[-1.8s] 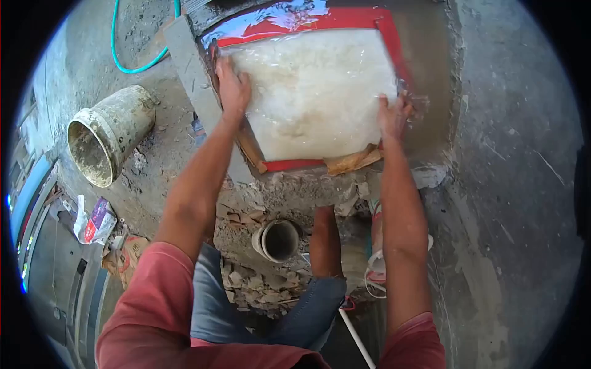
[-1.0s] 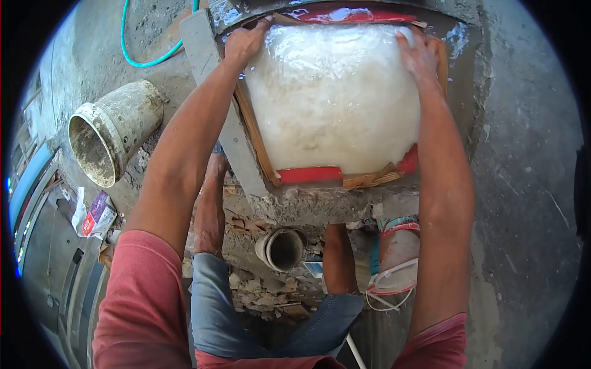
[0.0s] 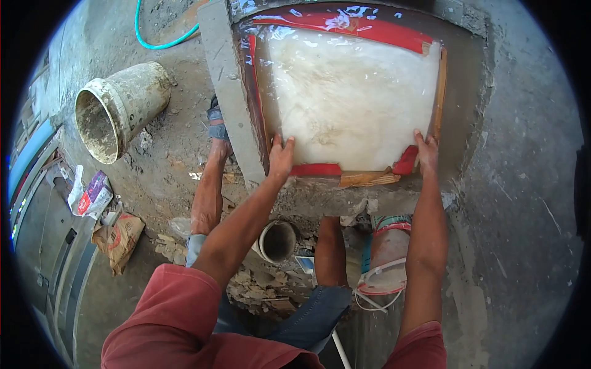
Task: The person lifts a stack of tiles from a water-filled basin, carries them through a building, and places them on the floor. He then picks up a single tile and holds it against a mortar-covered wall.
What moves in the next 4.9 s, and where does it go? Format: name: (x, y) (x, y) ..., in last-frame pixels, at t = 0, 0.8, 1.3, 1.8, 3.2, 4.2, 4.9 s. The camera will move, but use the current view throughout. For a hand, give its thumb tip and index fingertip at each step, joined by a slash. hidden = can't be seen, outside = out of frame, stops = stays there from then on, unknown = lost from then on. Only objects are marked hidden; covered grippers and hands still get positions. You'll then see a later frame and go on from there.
stack of white ceramic tiles: (349, 100) (343, 102) (347, 103) (354, 110) (237, 190) (122, 156) (189, 125)
left hand: (292, 137)/(280, 133) (283, 134)/(277, 132) (276, 133)/(273, 136) (273, 135)/(269, 134) (115, 222)/(128, 224) unknown
right hand: (419, 131)/(422, 134) (422, 131)/(419, 142) (427, 134)/(429, 146) (440, 132)/(448, 136) (315, 272)/(328, 274) (170, 252)/(178, 248) (195, 202)/(200, 205)

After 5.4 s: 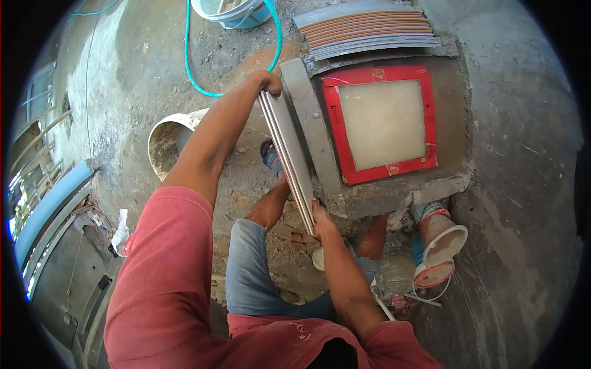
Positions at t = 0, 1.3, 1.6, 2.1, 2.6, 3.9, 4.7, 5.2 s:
stack of white ceramic tiles: (288, 157) (305, 153) (307, 153) (307, 148) stops
stack of white ceramic tiles: (382, 124) (382, 124) (382, 124) (382, 124) (382, 124) (382, 131) (398, 137) (413, 147)
red cardboard tile box: (382, 124) (382, 124) (382, 124) (382, 124) (387, 130) (394, 119) stops
left hand: (276, 96)/(268, 97) (320, 106)/(287, 89) (325, 119)/(291, 106) (368, 129)/(371, 131) (346, 147)/(337, 149) (344, 147)/(338, 152) (353, 155)/(341, 160) (358, 161)/(354, 169)
right hand: (316, 198)/(310, 207) (341, 187)/(341, 192) (417, 149)/(417, 145) (420, 135)/(420, 128) (440, 145)/(442, 141) (429, 138)/(436, 139) (445, 134)/(449, 137) (464, 139)/(468, 144)

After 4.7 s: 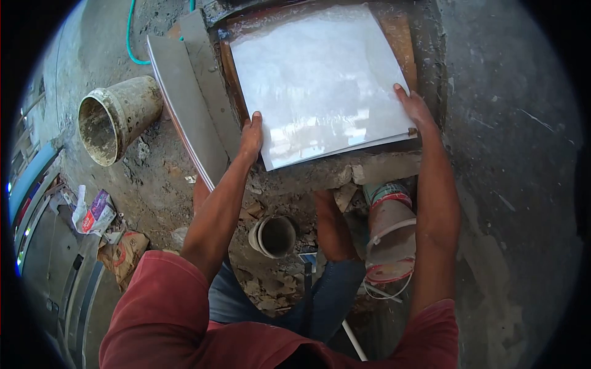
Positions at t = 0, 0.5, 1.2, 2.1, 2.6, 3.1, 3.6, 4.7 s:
stack of white ceramic tiles: (321, 88) (325, 93) (314, 257) (117, 349) (136, 325) (119, 269) (106, 201) (158, 144)
left hand: (255, 113)/(250, 121) (238, 118)/(246, 130) (200, 257)/(207, 249) unknown
right hand: (397, 85)/(408, 94) (421, 85)/(432, 99) (425, 272)/(423, 267) outside/(223, 363) (174, 344)/(182, 337) (169, 302)/(174, 297) (156, 248)/(168, 250) (194, 188)/(197, 194)

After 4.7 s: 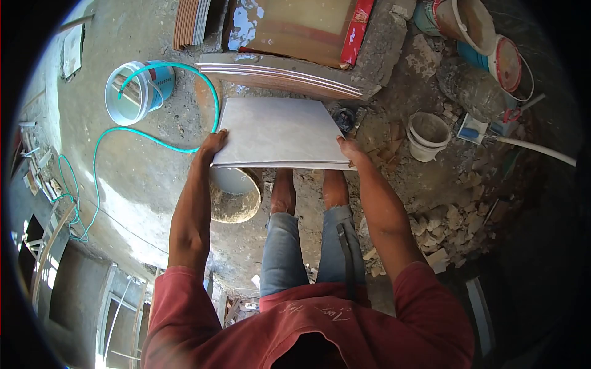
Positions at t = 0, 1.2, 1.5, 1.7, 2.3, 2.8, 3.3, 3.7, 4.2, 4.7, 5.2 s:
stack of white ceramic tiles: (282, 79) (282, 79) (282, 79) (282, 79) (279, 83) (279, 83) (276, 88) (276, 98) (273, 101) (270, 114) (269, 122)
stack of white ceramic tiles: (279, 134) (274, 119) (276, 113) (275, 108) (280, 93) (279, 88) (277, 95) (275, 108) (272, 112) (269, 122) (269, 128)
left hand: (228, 130)/(221, 140) (222, 106)/(214, 118) (220, 102)/(215, 114) (215, 98)/(216, 105) (204, 66)/(214, 70) (198, 57)/(217, 64) (208, 72)/(216, 74) (207, 85)/(213, 90) (207, 84)/(212, 88) (212, 97)/(217, 103) (224, 96)/(224, 104)
right hand: (338, 136)/(345, 143) (331, 129)/(330, 137) (338, 124)/(334, 129) (343, 118)/(340, 118) (359, 94)/(343, 96) (356, 82)/(341, 92) (343, 93)/(338, 100) (352, 110)/(341, 113) (391, 134)/(405, 128) (324, 103)/(321, 114) (322, 109)/(323, 115)

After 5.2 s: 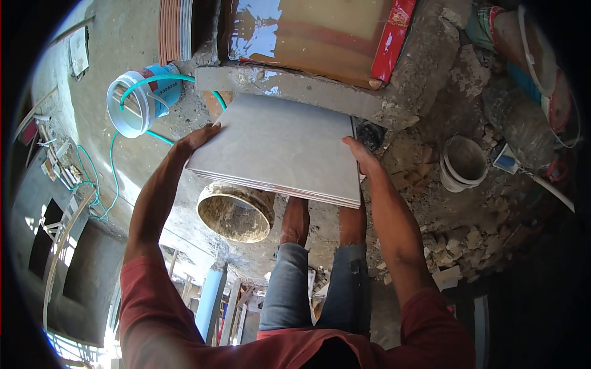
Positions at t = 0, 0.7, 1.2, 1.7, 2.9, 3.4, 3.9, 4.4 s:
stack of white ceramic tiles: (280, 149) (281, 162) (308, 285) (313, 349) (242, 323) (241, 322) (262, 327) (290, 332)
stack of white ceramic tiles: (278, 161) (278, 176) (299, 312) (313, 364) (248, 330) (243, 328) (262, 331) (288, 336)
left hand: (221, 126)/(226, 131) (219, 159)/(219, 148) (221, 329)/(223, 298) (268, 354)/(272, 336) (253, 337)/(256, 331) (255, 335)/(259, 330) (274, 337)/(277, 333) (301, 338)/(303, 335)
right hand: (343, 138)/(346, 141) (348, 152)/(359, 152) (400, 306)/(417, 283) outside (222, 331)/(220, 323) (225, 326)/(221, 319) (248, 332)/(244, 326) unknown

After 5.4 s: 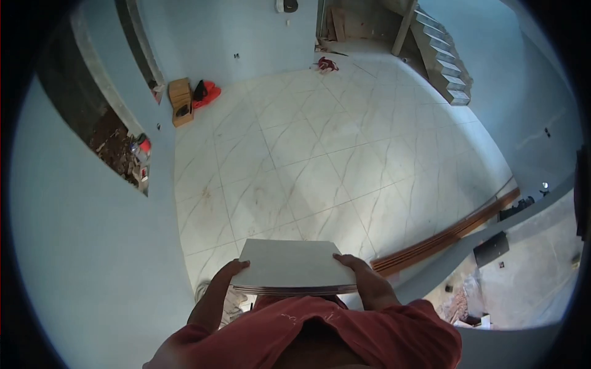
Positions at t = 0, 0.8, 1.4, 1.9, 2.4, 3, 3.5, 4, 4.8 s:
stack of white ceramic tiles: (291, 264) (351, 106) (363, 67) (367, 49) (360, 40) (342, 29) (323, 26) (304, 25) (288, 25)
stack of white ceramic tiles: (291, 273) (349, 108) (362, 68) (367, 49) (360, 41) (343, 30) (325, 27) (307, 25) (290, 24)
left hand: (250, 262)/(240, 262) (331, 88)/(325, 94) (351, 56)/(347, 60) (357, 39)/(354, 44) (350, 39)/(347, 42) (332, 29)/(332, 32) (316, 26)/(314, 29) (302, 20)/(301, 23) (293, 22)/(293, 26)
right hand: (333, 252)/(338, 260) (375, 115)/(378, 126) (383, 72)/(387, 79) (382, 52)/(385, 57) unknown

